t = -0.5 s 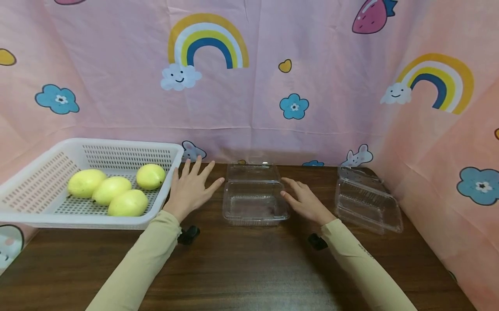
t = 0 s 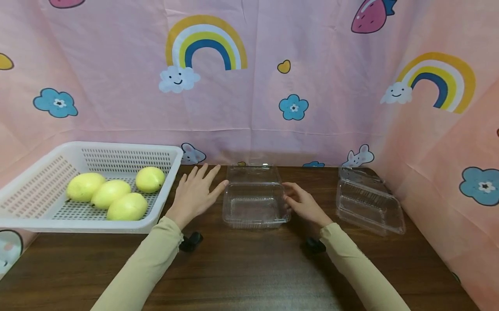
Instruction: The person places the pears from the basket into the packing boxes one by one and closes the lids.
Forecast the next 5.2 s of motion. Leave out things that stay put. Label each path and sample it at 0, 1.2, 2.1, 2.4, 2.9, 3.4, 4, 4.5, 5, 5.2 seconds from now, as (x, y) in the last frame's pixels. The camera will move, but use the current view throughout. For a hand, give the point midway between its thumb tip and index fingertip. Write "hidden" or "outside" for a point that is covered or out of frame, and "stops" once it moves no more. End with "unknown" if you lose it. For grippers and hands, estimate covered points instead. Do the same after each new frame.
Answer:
left hand: (215, 173) (207, 164) (179, 151) (168, 151) (156, 156) (149, 161) (151, 165) (149, 163) (144, 172) (144, 175)

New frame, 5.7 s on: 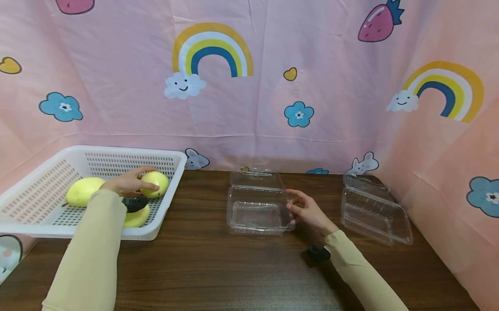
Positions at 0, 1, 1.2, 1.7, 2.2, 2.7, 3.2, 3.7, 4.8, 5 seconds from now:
yellow pear: (154, 185) (157, 181) (157, 179) (159, 171) (164, 162) (173, 159) (183, 164) (202, 168) (223, 185) (226, 188)
left hand: (150, 179) (156, 176) (155, 173) (156, 164) (162, 155) (170, 152) (181, 157) (200, 162) (221, 180) (224, 183)

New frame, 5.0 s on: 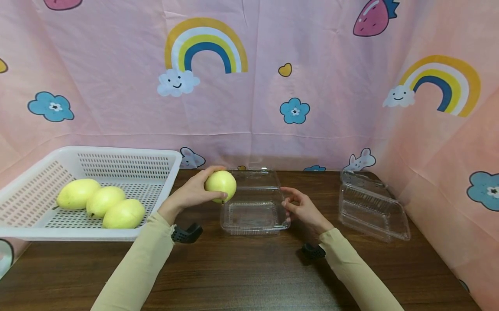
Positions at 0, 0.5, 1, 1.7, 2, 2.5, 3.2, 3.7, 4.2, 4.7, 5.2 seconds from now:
yellow pear: (221, 187) (229, 192) (237, 196) (249, 202) (257, 204) (265, 208) stops
left hand: (219, 182) (228, 187) (236, 191) (247, 197) (255, 199) (262, 202) (266, 205) (263, 204) (259, 202) (251, 198) (244, 196)

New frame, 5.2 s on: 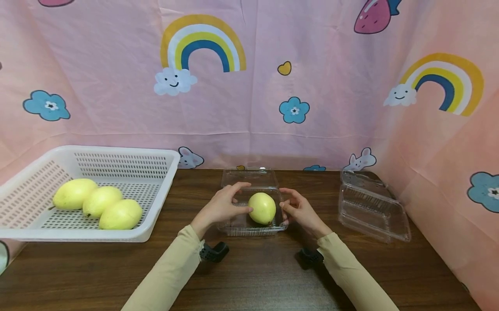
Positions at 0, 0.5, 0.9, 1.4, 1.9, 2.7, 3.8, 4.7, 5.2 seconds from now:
left hand: (243, 197) (239, 196) (230, 193) (221, 189) (214, 182) (202, 181) (171, 178) (133, 184) (115, 195)

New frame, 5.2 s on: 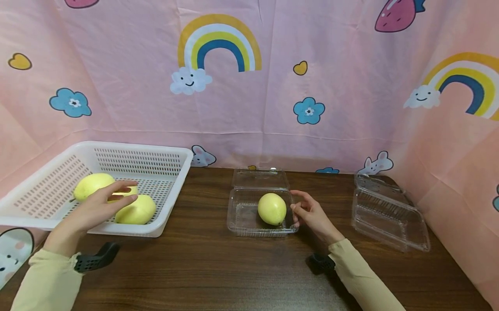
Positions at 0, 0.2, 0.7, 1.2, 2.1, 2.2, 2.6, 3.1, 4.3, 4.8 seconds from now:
yellow pear: (135, 210) (135, 210) (138, 208) (140, 207) (139, 207) (138, 203) (138, 196) (141, 192) (157, 184) (167, 184)
left hand: (130, 190) (130, 193) (130, 195) (136, 201) (139, 200) (137, 197) (133, 189) (134, 186) (149, 179) (159, 180)

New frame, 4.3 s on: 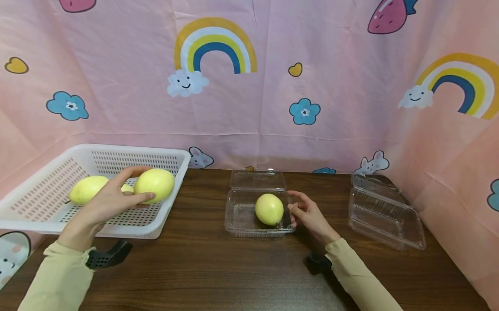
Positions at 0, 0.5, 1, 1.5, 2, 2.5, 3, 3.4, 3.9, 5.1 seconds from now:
yellow pear: (154, 186) (164, 185) (183, 191) (205, 199) (216, 203) (233, 201) (243, 202) (245, 209) stops
left hand: (146, 181) (156, 181) (175, 187) (197, 196) (209, 200) (226, 198) (237, 199) (239, 205) stops

